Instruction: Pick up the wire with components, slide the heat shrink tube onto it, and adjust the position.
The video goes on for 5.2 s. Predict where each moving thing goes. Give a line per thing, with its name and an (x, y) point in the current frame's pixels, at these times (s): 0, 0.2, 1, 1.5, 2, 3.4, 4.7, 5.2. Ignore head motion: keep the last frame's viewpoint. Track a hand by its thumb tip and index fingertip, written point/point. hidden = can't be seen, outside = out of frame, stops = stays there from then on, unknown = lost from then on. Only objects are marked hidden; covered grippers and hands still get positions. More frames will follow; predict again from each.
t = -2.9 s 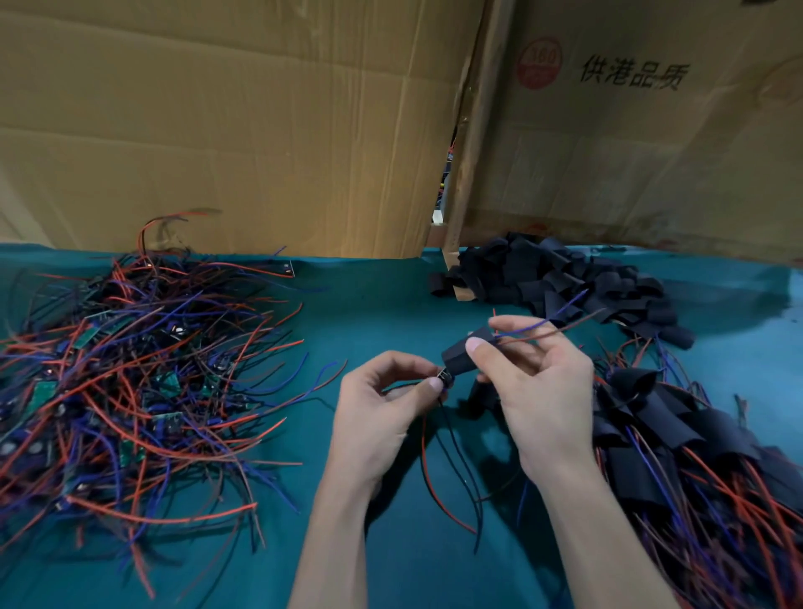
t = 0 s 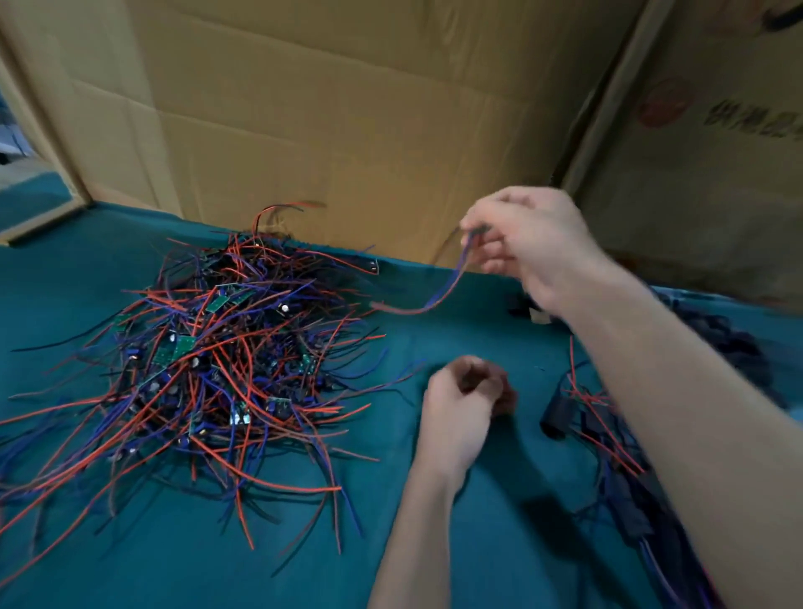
small circuit board with colored wires: (472, 241) (560, 265) (486, 403) (492, 408) (498, 410) (505, 384) hidden (565, 453)
black heat shrink tube: hidden hidden hidden (634, 273) (558, 290) (531, 361) hidden (568, 440)
left hand: (500, 383)/(505, 381) (480, 362)/(502, 363) (491, 381)/(507, 359) (505, 373)/(529, 366) (513, 379)/(541, 377) (507, 398)/(513, 372) unknown
right hand: (463, 231)/(470, 225) (531, 242)/(530, 244) (611, 351)/(644, 354) (610, 280)/(635, 265) (567, 279)/(577, 281) (531, 338)/(538, 340) (400, 359)/(377, 351) (318, 377)/(329, 372)

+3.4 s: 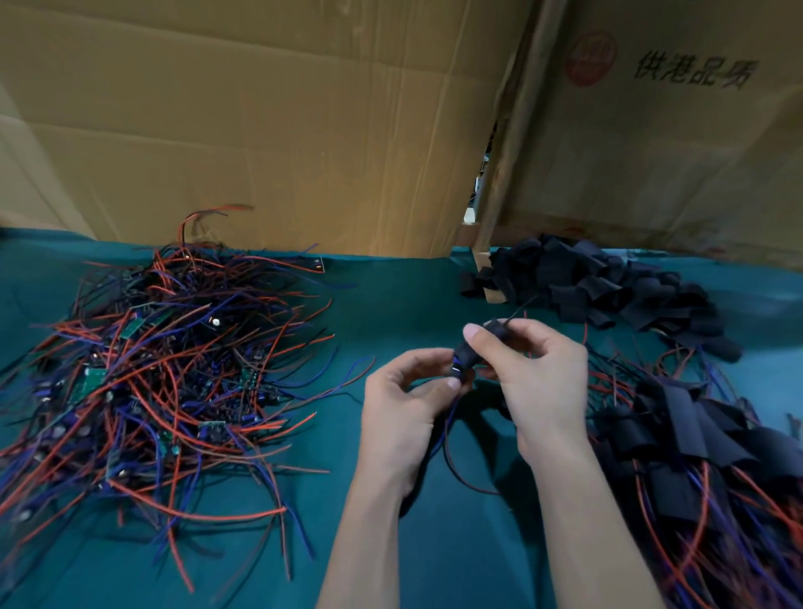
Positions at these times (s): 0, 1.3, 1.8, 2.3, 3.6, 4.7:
small circuit board with colored wires: (457, 372) hidden (522, 436) stops
black heat shrink tube: (478, 345) hidden (525, 422) stops
small circuit board with colored wires: hidden hidden (265, 397) (403, 266) (437, 388) (473, 414)
black heat shrink tube: hidden hidden hidden hidden (594, 282) (590, 306)
right hand: (469, 323)/(480, 323) (326, 365)/(302, 359) (255, 392)/(268, 385) (384, 262)/(383, 267) (602, 286)/(597, 287) (608, 297)/(606, 297)

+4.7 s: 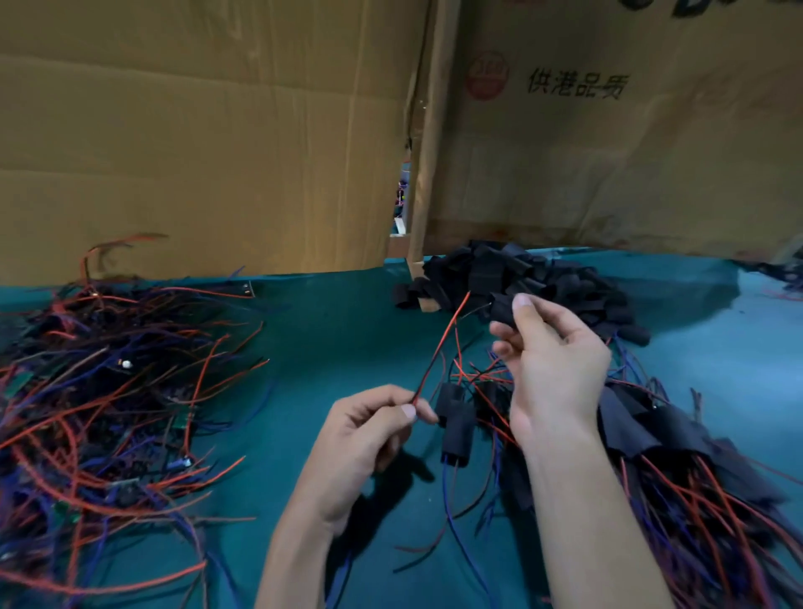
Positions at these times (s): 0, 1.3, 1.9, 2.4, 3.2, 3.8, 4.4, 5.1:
small circuit board with colored wires: (399, 429) (364, 418) (361, 415) (363, 412) (371, 413) (375, 415) (384, 404) (402, 386)
black heat shrink tube: (504, 309) (486, 318) (483, 317) (478, 311) (481, 311) (444, 329) (397, 386) (420, 366)
left hand: (414, 410)/(429, 419) (387, 386)/(401, 403) (373, 376)/(396, 393) (379, 372)/(394, 393) (387, 379)/(401, 399) (393, 386)/(406, 408) (384, 415)/(390, 385) (394, 399)/(387, 393)
right hand: (520, 299)/(517, 299) (487, 309)/(479, 300) (489, 313)/(483, 297) (502, 305)/(499, 299) (508, 307)/(505, 303) (459, 309)/(473, 295) (389, 358)/(411, 335) (425, 343)/(429, 344)

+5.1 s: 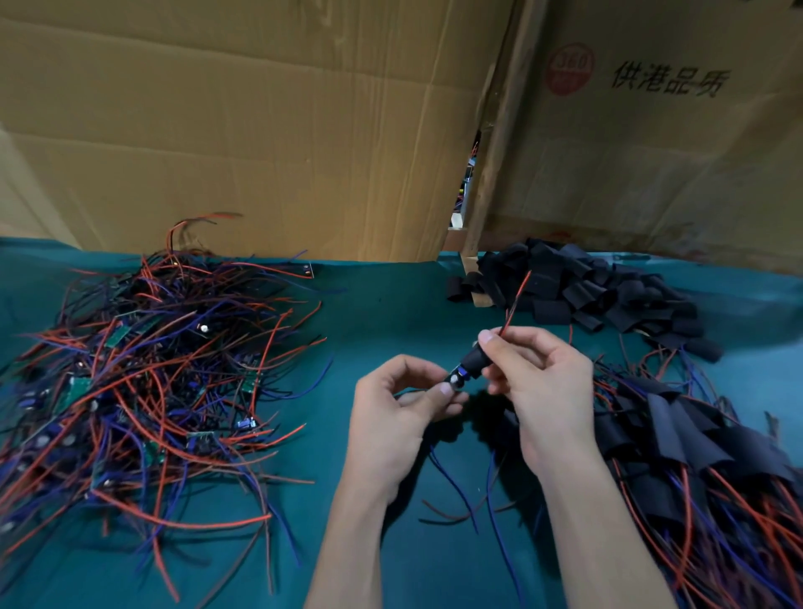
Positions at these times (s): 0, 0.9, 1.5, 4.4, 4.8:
right hand: (484, 336)/(488, 338) (481, 350)/(487, 334) (485, 353)/(488, 324) (260, 384)/(268, 359) (276, 381)/(283, 363)

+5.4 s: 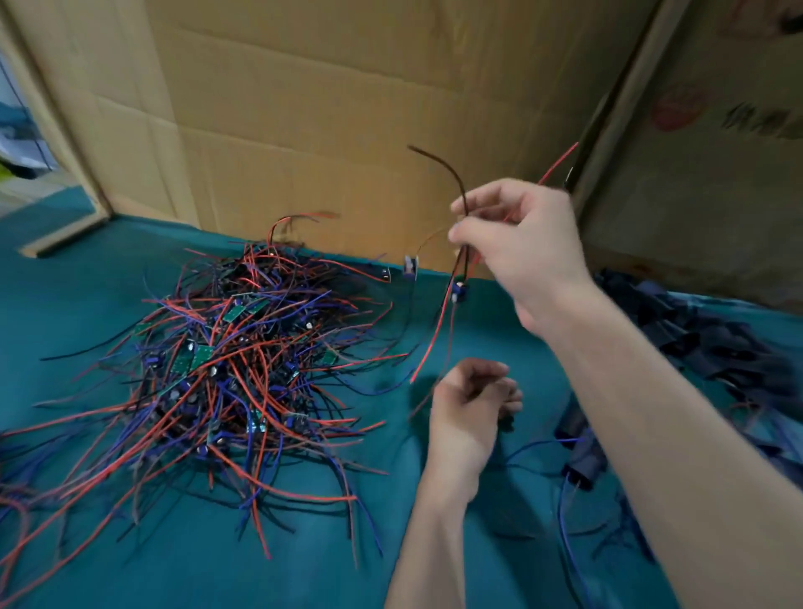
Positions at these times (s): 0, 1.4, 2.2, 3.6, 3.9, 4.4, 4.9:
small circuit board with colored wires: (459, 290) (476, 348) (514, 377) (522, 377) (527, 381) (540, 397) (547, 404)
black heat shrink tube: hidden hidden hidden (543, 340) (545, 352) (552, 365) (565, 377)
small circuit board with colored wires: (410, 266) hidden hidden hidden hidden (436, 396) (436, 396)
left hand: (502, 388)/(505, 376) (476, 343)/(496, 343) (518, 388)/(517, 377) (536, 396)/(529, 372) (539, 404)/(526, 381) (549, 418)/(528, 389) (552, 427)/(543, 396)
right hand: (450, 235)/(451, 215) (487, 344)/(486, 336) (634, 361)/(615, 335) (531, 341)/(554, 333) (535, 348)/(559, 346) (539, 366)/(546, 346) (551, 371)/(564, 361)

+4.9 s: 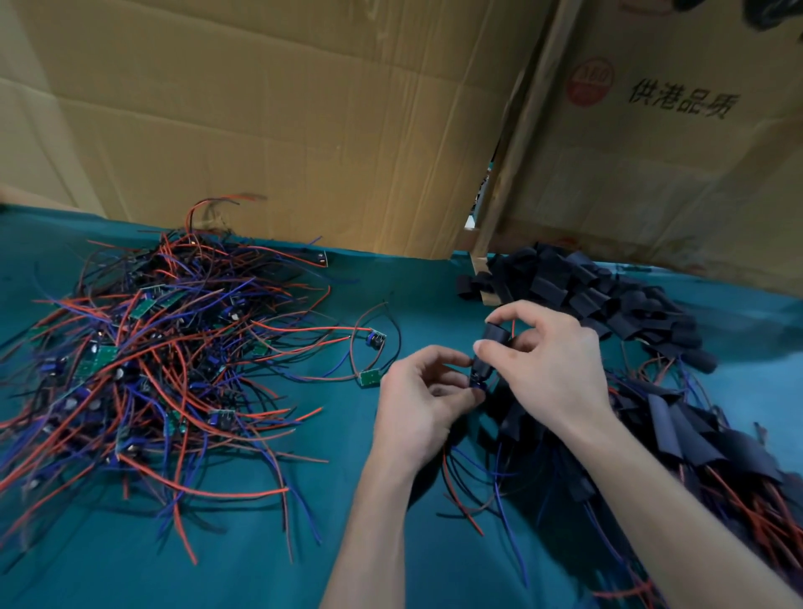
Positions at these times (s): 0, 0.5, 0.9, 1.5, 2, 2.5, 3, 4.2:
small circuit board with colored wires: (478, 375) (445, 364) (447, 359) (442, 356) (553, 405) stops
black heat shrink tube: (491, 348) (470, 340) (476, 340) (451, 347) (555, 402) stops
small circuit board with colored wires: (370, 378) hidden hidden hidden (376, 371) (404, 351) (464, 342) (430, 361)
left hand: (482, 397)/(472, 369) (446, 373)/(453, 357) (446, 370)/(448, 352) (440, 358)/(436, 351) (375, 369)/(366, 341) (389, 355)/(410, 340) (439, 342)/(446, 361) (424, 343)/(433, 347)
right hand: (478, 343)/(489, 333) (462, 333)/(475, 315) (471, 326)/(487, 319) (456, 332)/(457, 330) (553, 337)/(558, 336) (395, 369)/(391, 343) (462, 333)/(463, 308) (521, 251)/(548, 224)

